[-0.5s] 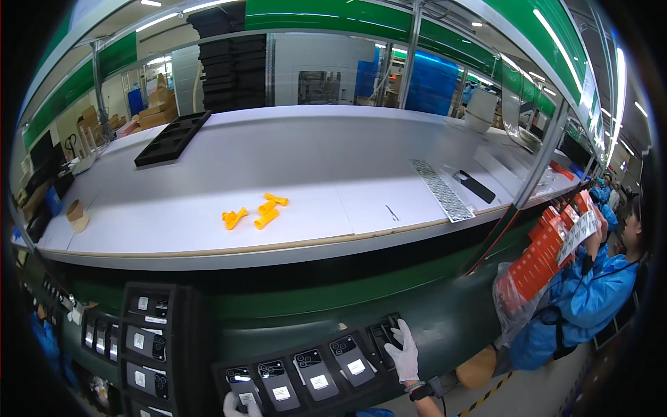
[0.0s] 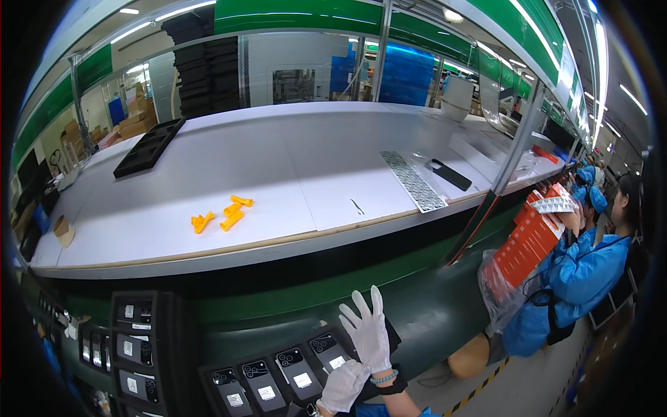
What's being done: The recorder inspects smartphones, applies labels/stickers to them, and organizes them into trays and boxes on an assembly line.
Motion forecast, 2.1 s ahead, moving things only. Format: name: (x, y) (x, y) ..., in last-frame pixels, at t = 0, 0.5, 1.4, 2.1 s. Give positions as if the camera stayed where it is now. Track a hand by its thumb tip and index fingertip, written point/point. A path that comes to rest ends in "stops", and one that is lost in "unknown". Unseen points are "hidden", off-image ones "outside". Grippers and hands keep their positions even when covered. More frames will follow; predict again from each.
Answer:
left hand: (368, 371)/(363, 373) (351, 371)/(351, 365) (354, 373)/(343, 367) (340, 372)/(333, 372)
right hand: (384, 312)/(375, 289) (375, 309)/(367, 304) (352, 301)/(332, 299) (345, 314)/(324, 313)

